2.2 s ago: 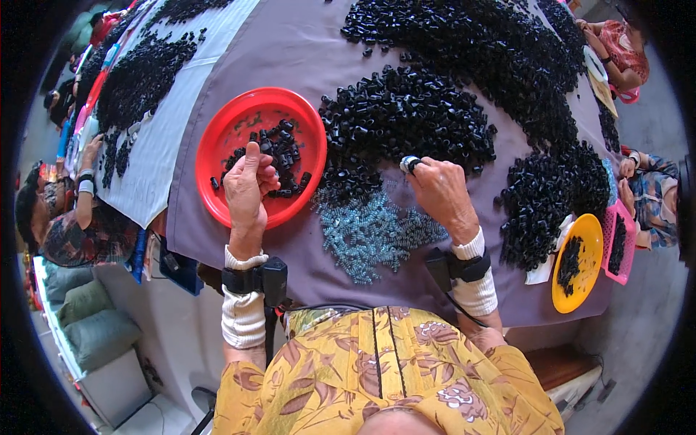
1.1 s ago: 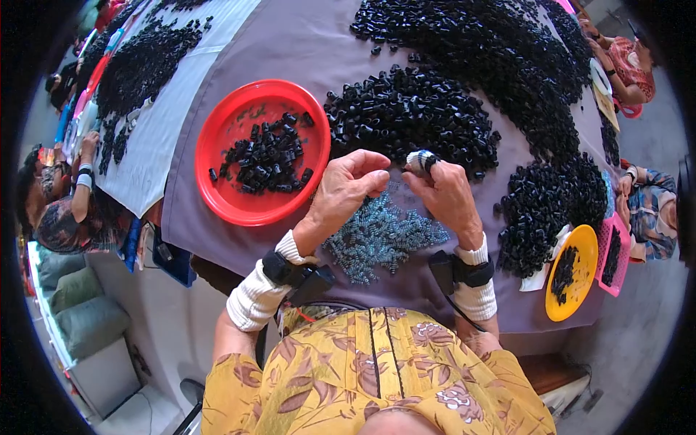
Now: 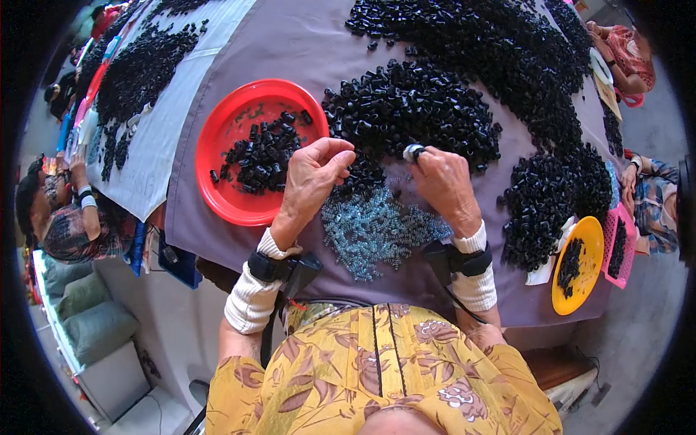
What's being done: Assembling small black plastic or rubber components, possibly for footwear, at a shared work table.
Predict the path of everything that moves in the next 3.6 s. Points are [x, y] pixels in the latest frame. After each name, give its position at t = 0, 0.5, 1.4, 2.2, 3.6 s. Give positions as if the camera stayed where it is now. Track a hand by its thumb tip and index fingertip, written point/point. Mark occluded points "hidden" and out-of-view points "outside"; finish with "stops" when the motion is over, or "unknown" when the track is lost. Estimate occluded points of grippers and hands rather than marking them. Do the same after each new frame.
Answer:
left hand: [348, 153]/[351, 148] [369, 163]/[371, 159] [383, 160]/[388, 155] [380, 168]/[387, 159] [384, 169]/[389, 158]
right hand: [417, 162]/[421, 166] [420, 143]/[423, 148] [414, 156]/[417, 151] [408, 173]/[420, 176] [399, 166]/[407, 164]

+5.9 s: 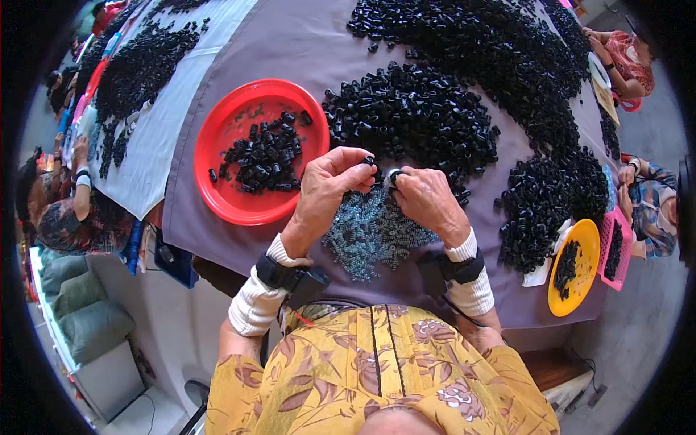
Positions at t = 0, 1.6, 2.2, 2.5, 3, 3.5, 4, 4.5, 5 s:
small black plastic cap: [370, 162] [389, 159] [388, 160] [387, 162] [385, 169] [387, 162] [390, 165] [396, 168] hidden
left hand: [366, 167]/[369, 157] [385, 166]/[390, 150] [385, 167]/[388, 149] [381, 169]/[386, 153] [374, 175]/[385, 160] [380, 169]/[385, 159] [374, 166]/[385, 163] [374, 160]/[387, 165] [334, 148]/[349, 151]
right hand: [400, 189]/[405, 189] [402, 168]/[411, 159] [401, 167]/[409, 157] [401, 171]/[406, 168] [402, 179]/[403, 175] [397, 172]/[404, 167] [383, 181]/[404, 171] [389, 178]/[410, 175] [412, 172]/[441, 115]

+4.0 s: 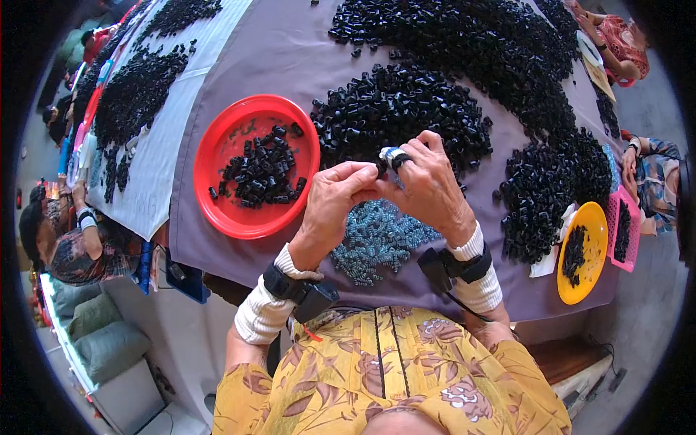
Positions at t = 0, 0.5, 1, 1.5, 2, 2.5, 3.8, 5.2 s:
left hand: [365, 170]/[376, 166] [363, 164]/[378, 168] [324, 156]/[339, 157] [241, 164]/[256, 161] [227, 166]/[249, 171] [335, 161]/[345, 161] [364, 166]/[372, 161] [382, 183]/[384, 173]
right hand: [375, 184]/[395, 172] [381, 181]/[401, 176] [400, 172]/[423, 112] [453, 152]/[479, 92] [452, 148]/[460, 138] [416, 156]/[418, 161] [404, 162]/[404, 155] [385, 180]/[389, 170]

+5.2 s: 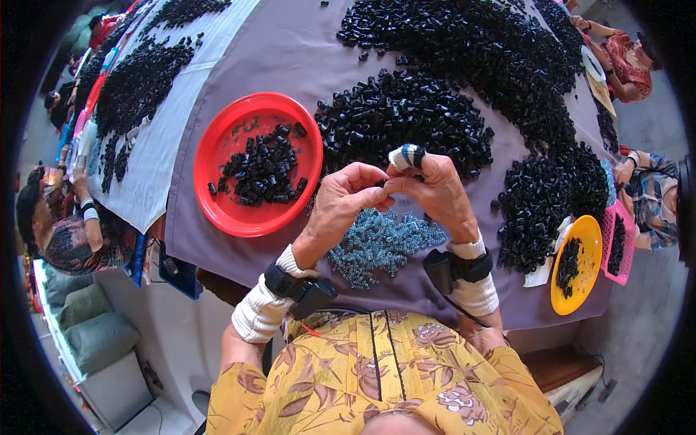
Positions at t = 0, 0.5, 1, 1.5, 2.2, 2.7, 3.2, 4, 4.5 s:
small black plastic cap: [382, 183] [376, 182] [371, 178] [355, 170] [352, 173] [368, 173] [369, 170] [373, 169] [382, 170]
small black plastic insert: hidden hidden hidden hidden [379, 178] [379, 177] [380, 178] [387, 170] [391, 165]
left hand: [384, 189]/[387, 178] [378, 186]/[378, 175] [370, 185]/[370, 172] [354, 177]/[355, 161] [353, 179]/[354, 169] [366, 177]/[369, 167] [364, 176]/[370, 165] [370, 171]/[372, 162] [381, 177]/[383, 162]
right hand: [388, 186]/[392, 175] [385, 179]/[385, 169] [378, 179]/[378, 171] [387, 166]/[389, 163] [387, 179]/[395, 177] [384, 180]/[387, 174] [386, 181]/[391, 175] [387, 184]/[393, 178] [398, 171]/[401, 160]

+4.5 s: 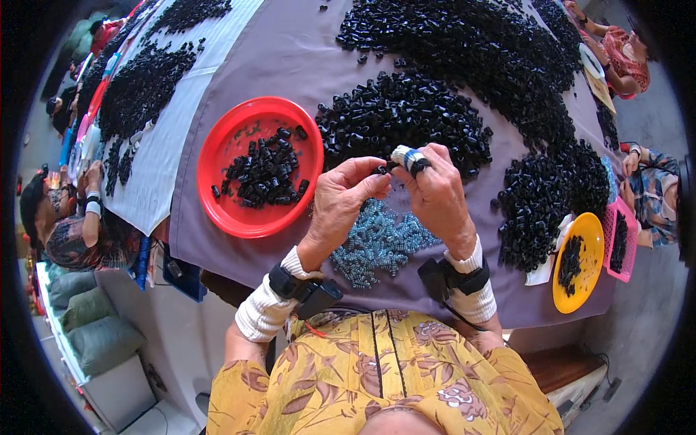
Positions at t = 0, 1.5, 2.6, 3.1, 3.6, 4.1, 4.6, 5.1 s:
left hand: [380, 177]/[383, 162] [378, 187]/[383, 169] [371, 174]/[384, 172] [377, 176]/[389, 180] [381, 177]/[393, 182] [370, 164]/[384, 175] [339, 151]/[351, 154] [260, 144]/[278, 150]
right hand: [397, 171]/[400, 160] [400, 186]/[401, 183] [380, 187]/[395, 175] [377, 189]/[396, 178] [379, 191]/[398, 184] [386, 190]/[402, 185] [408, 170]/[423, 159] [414, 173]/[419, 179]

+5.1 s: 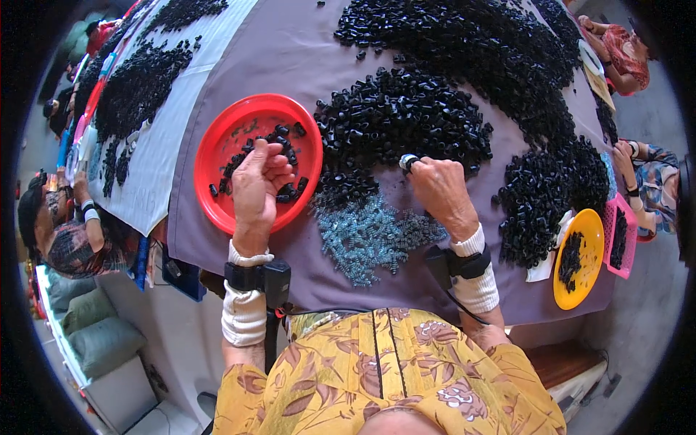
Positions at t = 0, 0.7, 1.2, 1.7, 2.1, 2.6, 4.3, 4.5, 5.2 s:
left hand: [257, 142]/[276, 147] [355, 159]/[361, 153] [369, 159]/[371, 152] [381, 157]/[386, 149] [368, 161]/[372, 157] [369, 164]/[373, 158] [353, 171]/[360, 161] [366, 177]/[370, 162] [376, 176]/[378, 165]
right hand: [414, 170]/[419, 175] [396, 160]/[401, 157] [438, 163]/[446, 166] [415, 166]/[417, 171] [421, 160]/[425, 164] [403, 159]/[408, 163] [400, 199]/[404, 199] [404, 183]/[407, 179] [396, 177]/[394, 157]

